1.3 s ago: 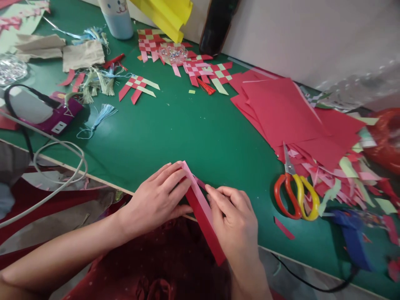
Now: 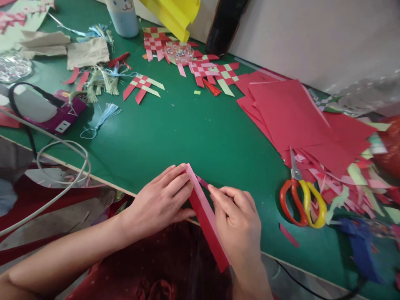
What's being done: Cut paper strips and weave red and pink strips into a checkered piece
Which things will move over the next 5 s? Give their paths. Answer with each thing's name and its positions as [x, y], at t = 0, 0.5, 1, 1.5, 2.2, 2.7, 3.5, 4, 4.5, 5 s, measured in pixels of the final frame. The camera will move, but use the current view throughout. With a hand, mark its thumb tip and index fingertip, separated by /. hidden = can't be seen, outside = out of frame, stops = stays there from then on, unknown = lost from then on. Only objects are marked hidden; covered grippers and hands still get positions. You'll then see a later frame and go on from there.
pink craft knife: [205, 184] [203, 183] [203, 179] [204, 178] [226, 173] [236, 181] stops
wide red and pink paper strip: [207, 224] [206, 224] [207, 225] [207, 225] [209, 227] [209, 223] [212, 217] [213, 218] [210, 208] [208, 202]
narrow folded pink and red paper strip: [206, 205] [205, 205] [207, 207] [210, 213] [212, 216] [209, 204] [214, 197] [261, 164] [268, 130] [268, 130]
left hand: [196, 213]/[196, 181] [197, 212]/[197, 183] [196, 212]/[196, 182] [197, 213]/[196, 183] [197, 214]/[194, 184] [198, 206]/[196, 179] [196, 191]/[206, 166] [193, 183]/[199, 172] [184, 178]/[187, 175] [185, 175]/[185, 178]
right hand: [217, 196]/[207, 186] [215, 194]/[206, 183] [215, 190]/[205, 181] [215, 187]/[206, 178] [231, 182]/[226, 172] [222, 221]/[231, 197] [230, 218]/[227, 202] [270, 194]/[263, 191] [314, 128]/[319, 120] [223, 211]/[224, 191]

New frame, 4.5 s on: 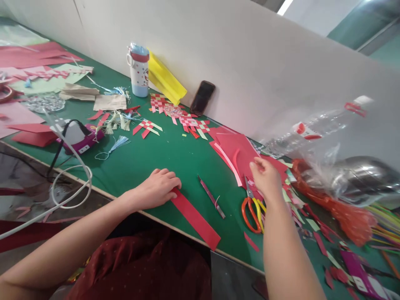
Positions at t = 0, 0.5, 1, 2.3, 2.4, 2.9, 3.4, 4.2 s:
wide red and pink paper strip: [194, 217] [192, 211] [189, 214] [222, 231] [222, 233] [201, 261] [199, 270] [199, 276]
left hand: [174, 193]/[177, 191] [176, 191]/[175, 193] [172, 189]/[173, 195] [208, 238]/[199, 237] [211, 243]/[200, 242] [211, 258]/[204, 258] [208, 263]/[203, 268] [221, 255]/[214, 263]
right hand: [249, 162]/[252, 158] [203, 217]/[203, 203] [210, 228]/[202, 220] [225, 251]/[218, 221] [219, 241]/[213, 224] [223, 237]/[218, 238] [233, 239]/[224, 242] [236, 255]/[221, 246]

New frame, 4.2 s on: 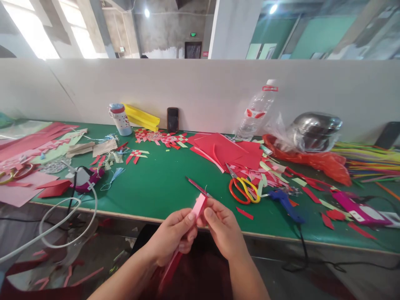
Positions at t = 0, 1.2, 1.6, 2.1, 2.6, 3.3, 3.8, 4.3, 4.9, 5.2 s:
wide red and pink paper strip: [186, 232] [189, 179] [193, 172] [198, 167] [206, 160] [205, 158] [206, 157] [205, 160] [203, 162] [201, 163]
left hand: [197, 212]/[199, 225] [201, 164]/[203, 175] [203, 167]/[203, 176] [200, 165]/[201, 175] [199, 166]/[201, 175] [197, 164]/[198, 172] [196, 166]/[196, 173] [201, 165]/[203, 176] [197, 168]/[197, 178] [198, 162]/[201, 176]
right hand: [205, 207]/[198, 209] [201, 158]/[198, 164] [207, 155]/[207, 161] [200, 160]/[201, 168] [212, 153]/[212, 163] [198, 161]/[198, 170] [204, 156]/[202, 159] [201, 160]/[203, 166] [204, 158]/[201, 161] [200, 162]/[199, 165]

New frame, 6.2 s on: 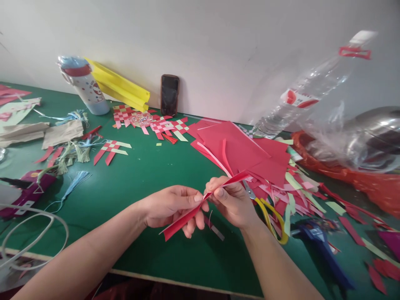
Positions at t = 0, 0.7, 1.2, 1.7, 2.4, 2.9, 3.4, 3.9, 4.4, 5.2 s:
wide red and pink paper strip: [206, 198] [197, 198] [190, 203] [182, 214] [179, 217] [177, 220] [182, 222] [179, 216] [188, 206] [211, 186]
left hand: [205, 194]/[205, 210] [207, 188]/[203, 199] [202, 186]/[202, 198] [202, 183]/[205, 197] [204, 188]/[202, 200] [200, 186]/[198, 199] [202, 183]/[208, 198] [206, 189]/[205, 202] [206, 196]/[208, 203] [206, 194]/[210, 206]
right hand: [218, 189]/[212, 193] [208, 177]/[210, 190] [213, 177]/[214, 188] [205, 181]/[207, 195] [207, 182]/[204, 187] [206, 182]/[203, 185] [209, 180]/[212, 192] [207, 180]/[207, 193] [216, 176]/[219, 189] [225, 171]/[224, 182]

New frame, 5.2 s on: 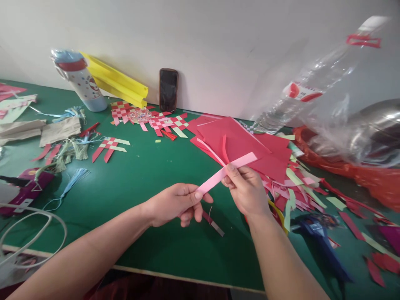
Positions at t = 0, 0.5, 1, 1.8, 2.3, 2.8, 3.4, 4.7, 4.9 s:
wide red and pink paper strip: [211, 182] [216, 180] [209, 181] [224, 169] [227, 169] [215, 173] [206, 179] [198, 183] [199, 183]
left hand: [206, 191]/[210, 202] [207, 192]/[200, 203] [204, 189]/[204, 201] [203, 185]/[202, 192] [204, 185]/[202, 192] [201, 187]/[194, 197] [202, 188]/[197, 197] [201, 181]/[203, 195] [202, 183]/[201, 195]
right hand: [225, 167]/[224, 178] [230, 163]/[232, 176] [221, 169]/[218, 181] [223, 167]/[226, 178] [207, 176]/[206, 187] [211, 173]/[212, 186] [207, 175]/[208, 188] [204, 179]/[199, 185] [204, 180]/[201, 187]

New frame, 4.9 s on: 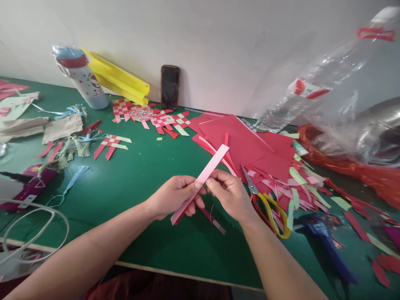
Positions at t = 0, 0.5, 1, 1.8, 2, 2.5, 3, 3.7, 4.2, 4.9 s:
wide red and pink paper strip: [201, 182] [198, 179] [201, 181] [193, 195] [191, 198] [188, 213] [178, 216] [176, 222] [176, 222] [203, 179]
left hand: [204, 182]/[203, 193] [200, 181]/[199, 192] [204, 184]/[203, 195] [209, 183]/[205, 196] [205, 183]/[201, 197] [209, 184]/[212, 195] [203, 183]/[201, 196] [202, 187]/[198, 205] [205, 186]/[204, 199] [172, 191]/[166, 198]
right hand: [206, 178]/[203, 185] [205, 179]/[202, 186] [206, 177]/[209, 190] [205, 177]/[208, 189] [206, 176]/[209, 189] [214, 171]/[215, 183] [210, 172]/[210, 181] [200, 180]/[203, 187] [207, 175]/[206, 185] [244, 164]/[241, 171]

